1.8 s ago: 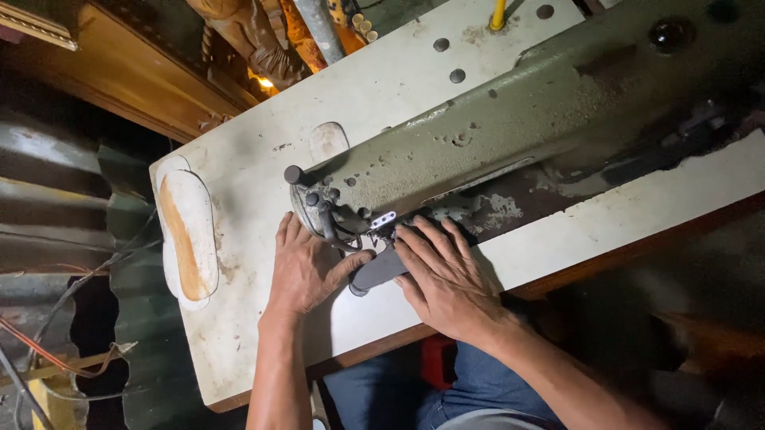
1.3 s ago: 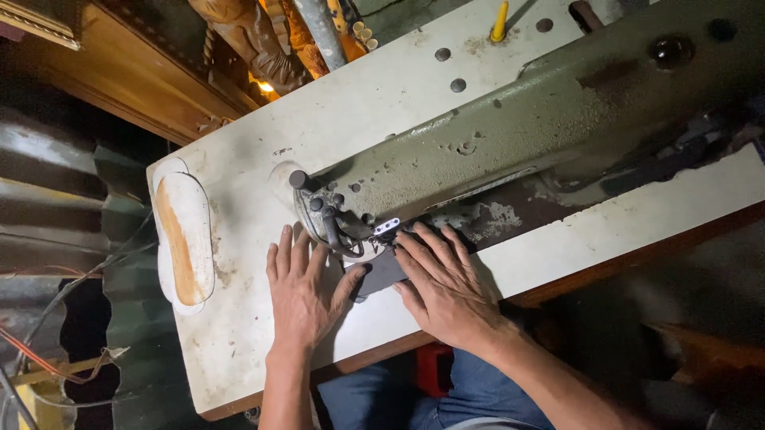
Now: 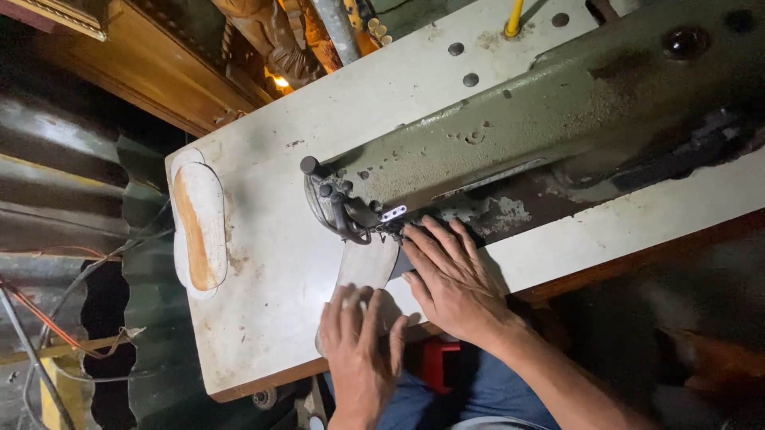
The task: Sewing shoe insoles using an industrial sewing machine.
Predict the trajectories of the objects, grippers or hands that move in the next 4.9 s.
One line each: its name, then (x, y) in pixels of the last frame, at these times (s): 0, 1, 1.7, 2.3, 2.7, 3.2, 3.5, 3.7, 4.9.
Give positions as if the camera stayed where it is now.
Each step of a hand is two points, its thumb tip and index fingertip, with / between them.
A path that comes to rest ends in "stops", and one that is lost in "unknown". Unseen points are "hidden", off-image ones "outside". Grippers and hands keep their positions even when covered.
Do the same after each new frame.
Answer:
dirty off-white shoe insole: (359, 284) (375, 294) (380, 274) (378, 264) (377, 256) (376, 252) (376, 249) (376, 247) (364, 209)
left hand: (406, 320)/(378, 290) (391, 356)/(368, 328) (394, 352)/(379, 327) (394, 335)/(385, 318) (400, 327)/(384, 308) (393, 311)/(380, 295) (393, 302)/(375, 288) (391, 298)/(374, 283) (385, 271)/(363, 254)

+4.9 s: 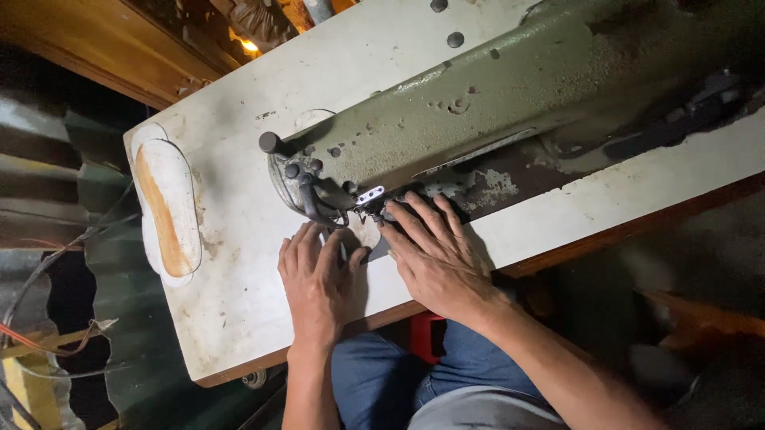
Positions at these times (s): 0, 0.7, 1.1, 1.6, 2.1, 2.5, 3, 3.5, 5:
dirty off-white shoe insole: (341, 185) (319, 130) (319, 129) (291, 167) (285, 241) (334, 287) (369, 277) (370, 266) (362, 241)
left hand: (365, 251)/(342, 234) (305, 194)/(306, 147) (329, 176)/(326, 119) (257, 189)/(264, 147) (302, 260)/(273, 240) (350, 330)/(318, 299) (396, 348)/(370, 313) (397, 335)/(374, 301) (384, 307)/(357, 276)

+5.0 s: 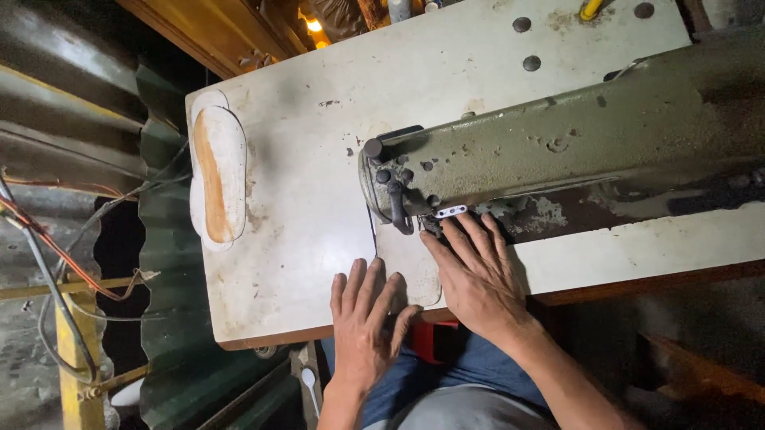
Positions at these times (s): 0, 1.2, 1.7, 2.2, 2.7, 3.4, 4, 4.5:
dirty off-white shoe insole: (406, 242) (400, 222) (397, 206) (397, 194) (397, 184) (388, 174) (370, 151) (374, 138)
left hand: (416, 308)/(397, 275) (407, 287)/(391, 257) (403, 278)/(390, 247) (406, 269)/(388, 238) (403, 256)/(388, 228) (400, 252)/(385, 230) (377, 250)/(383, 225) (368, 238)/(382, 211)

